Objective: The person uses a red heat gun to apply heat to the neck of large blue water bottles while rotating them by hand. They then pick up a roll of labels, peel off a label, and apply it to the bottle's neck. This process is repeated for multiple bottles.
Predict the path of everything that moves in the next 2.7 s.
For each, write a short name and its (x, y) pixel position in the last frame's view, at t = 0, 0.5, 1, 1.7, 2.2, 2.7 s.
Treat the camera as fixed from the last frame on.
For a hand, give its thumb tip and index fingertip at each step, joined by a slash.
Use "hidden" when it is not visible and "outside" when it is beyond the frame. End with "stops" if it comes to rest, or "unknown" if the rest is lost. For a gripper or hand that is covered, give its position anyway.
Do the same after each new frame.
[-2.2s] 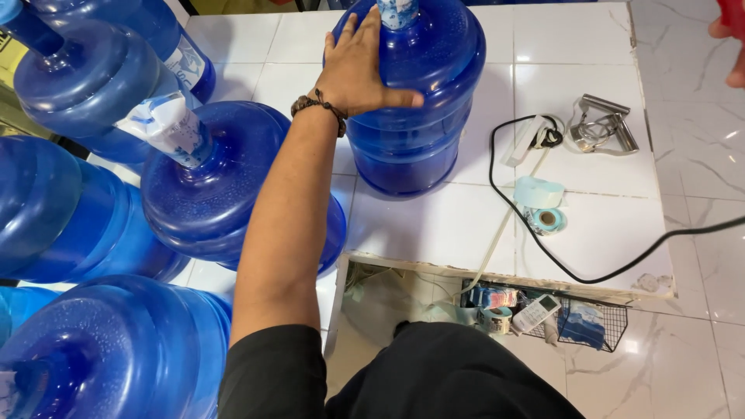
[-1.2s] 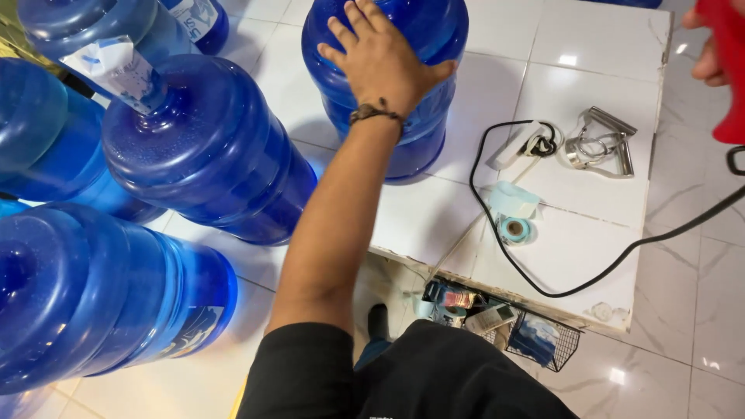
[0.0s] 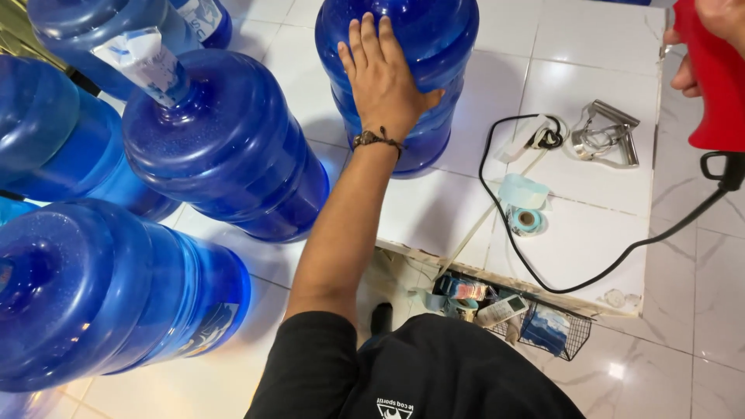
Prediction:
red heat gun: (714, 64) outside (740, 35) (713, 26) (693, 34) (672, 24)
left hand: (444, 96)/(384, 21) (410, 115)/(375, 17) (438, 97)/(381, 24) (412, 110)/(383, 20) (424, 102)/(371, 26) (431, 97)/(378, 22)
right hand: (672, 20)/(651, 57) outside/(708, 18) unknown

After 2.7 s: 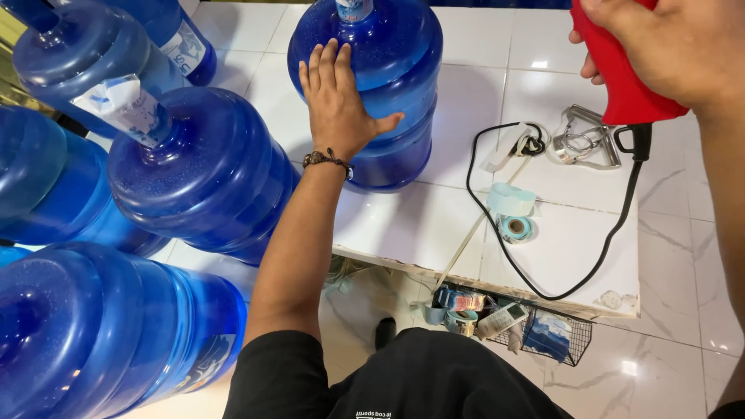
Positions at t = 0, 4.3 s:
red heat gun: (617, 35) outside
left hand: (403, 115)/(344, 48) (412, 105)/(353, 36)
right hand: (590, 2)/(583, 20) outside

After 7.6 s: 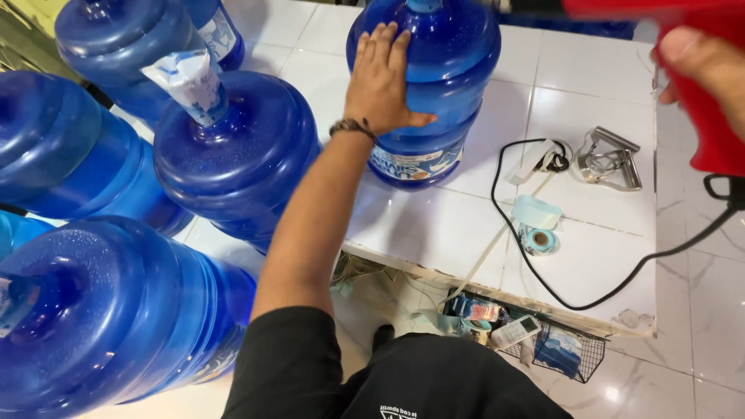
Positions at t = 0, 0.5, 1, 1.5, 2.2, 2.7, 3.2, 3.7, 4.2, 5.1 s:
large blue water bottle: (421, 84) (419, 93) (423, 85) (421, 79) (431, 72) (433, 75) (433, 80) (422, 91) (439, 75) (426, 100)
red heat gun: (693, 35) (681, 42) (707, 26) (688, 36) (676, 40) (717, 12) (704, 32) (719, 37) (673, 37) (648, 84)
left hand: (437, 117)/(405, 29) (490, 98)/(442, 47) (427, 125)/(394, 36) (480, 94)/(433, 41) (456, 103)/(410, 35) outside (376, 17)/(373, 2) (440, 118)/(376, 43) (493, 90)/(423, 37) (400, 66)/(376, 37)
right hand: (679, 30)/(663, 53) (663, 37)/(662, 53) (672, 38)/(664, 55) (664, 56)/(665, 64) (637, 82)/(646, 60) (690, 33)/(695, 40) (678, 52)/(676, 66) (689, 54)/(683, 65) (654, 58)/(663, 51) (623, 119)/(661, 66)

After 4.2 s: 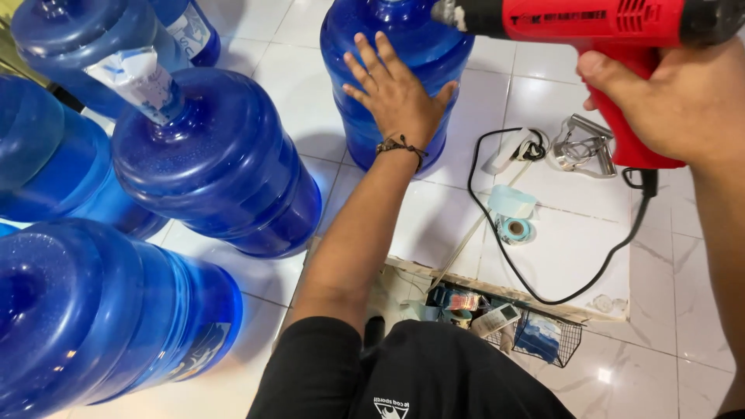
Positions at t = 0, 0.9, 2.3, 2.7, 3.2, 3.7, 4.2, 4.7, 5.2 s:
large blue water bottle: (396, 74) (381, 102) (397, 93) (395, 95) (401, 100) (406, 74) (410, 75) (373, 103) (388, 109)
red heat gun: (605, 33) (574, 79) (661, 32) (670, 15) (633, 50) (630, 39) (615, 49) (592, 83) (641, 143)
left hand: (451, 88)/(374, 38) (351, 68)/(328, 39) (396, 118)/(342, 26) (396, 117)/(344, 29) (435, 106)/(353, 53) (457, 80)/(396, 38) outside (323, 68)/(306, 51) (330, 85)/(301, 81)
right hand: (587, 53)/(599, 46) (552, 117)/(585, 63) (633, 40)/(635, 50) (638, 15)/(645, 17) (619, 79)/(636, 108) (609, 77)/(631, 53) (580, 105)/(621, 54) (572, 114)/(576, 91) (634, 155)/(606, 155)

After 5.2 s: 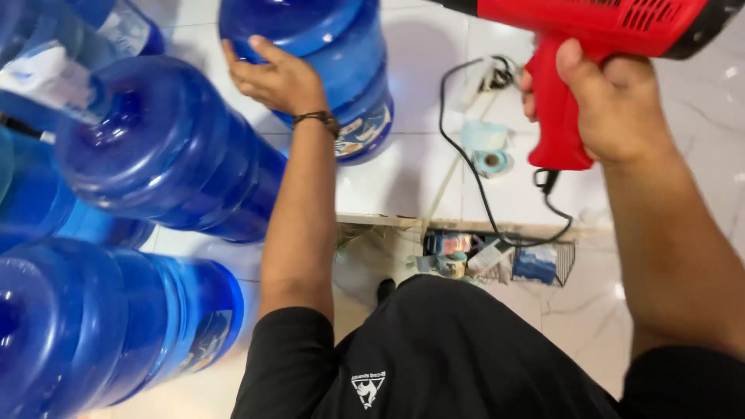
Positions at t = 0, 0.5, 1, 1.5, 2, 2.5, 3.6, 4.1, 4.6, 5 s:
large blue water bottle: (317, 58) (349, 110) stops
red heat gun: (576, 33) (523, 177) (593, 135) (582, 139) (581, 134) (577, 184) stops
light blue roll of labels: (492, 162) (493, 164) (494, 166) (495, 167) (512, 151) (506, 142) (540, 174) (559, 269) (555, 250) (552, 247)
left hand: (253, 46)/(225, 49) (536, 194)/(531, 157) (567, 147)/(566, 109) (493, 187)/(498, 164) (503, 149)/(509, 148) (505, 137)/(507, 145) (545, 184)/(539, 190) (554, 283)/(546, 280) (556, 262)/(544, 242) (519, 281)/(511, 284)
right hand: (564, 46)/(542, 55) (552, 195)/(501, 205) (567, 179)/(576, 171) (565, 162)/(572, 157) (562, 167)/(589, 153) (499, 219)/(505, 206) (582, 260)/(582, 265) (573, 350)/(573, 352) (529, 311)/(533, 319) (535, 290)/(545, 294)

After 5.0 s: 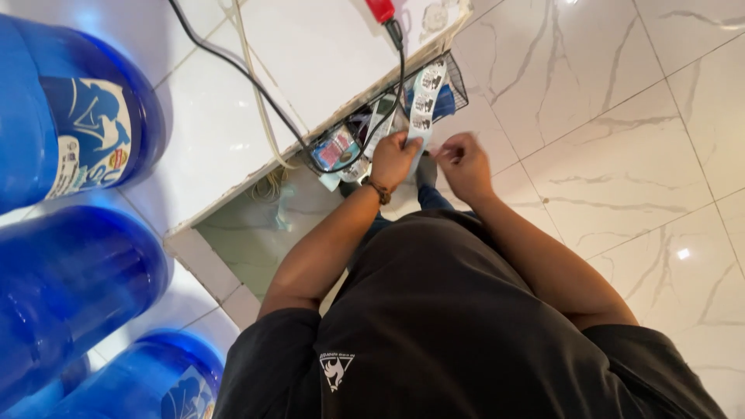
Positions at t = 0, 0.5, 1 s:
left hand: (420, 143)/(417, 149) (419, 138)/(421, 136) (417, 139)/(417, 132)
right hand: (434, 151)/(446, 147) (425, 134)/(422, 124) (436, 121)/(430, 121)

